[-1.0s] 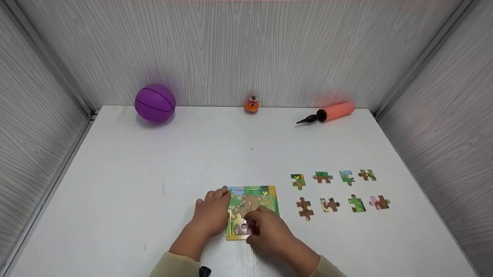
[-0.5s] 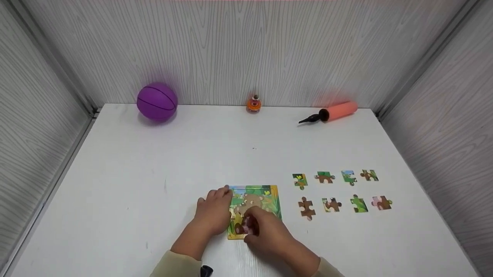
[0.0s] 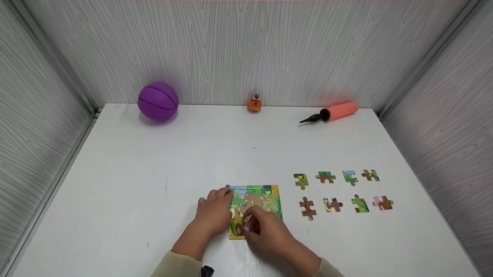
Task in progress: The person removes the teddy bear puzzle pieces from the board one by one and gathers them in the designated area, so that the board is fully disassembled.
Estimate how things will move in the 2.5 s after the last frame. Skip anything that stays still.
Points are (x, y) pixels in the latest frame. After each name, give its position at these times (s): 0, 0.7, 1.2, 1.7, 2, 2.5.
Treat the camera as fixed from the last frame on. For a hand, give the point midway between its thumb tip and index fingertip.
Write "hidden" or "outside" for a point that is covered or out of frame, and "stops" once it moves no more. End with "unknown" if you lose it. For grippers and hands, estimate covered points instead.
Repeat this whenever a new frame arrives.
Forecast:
yellow and brown jigsaw piece: (240, 225) (259, 227) (291, 221) (313, 235) (315, 240) hidden
right hand: (242, 222) (260, 222) (292, 218) (315, 233) (318, 236) unknown

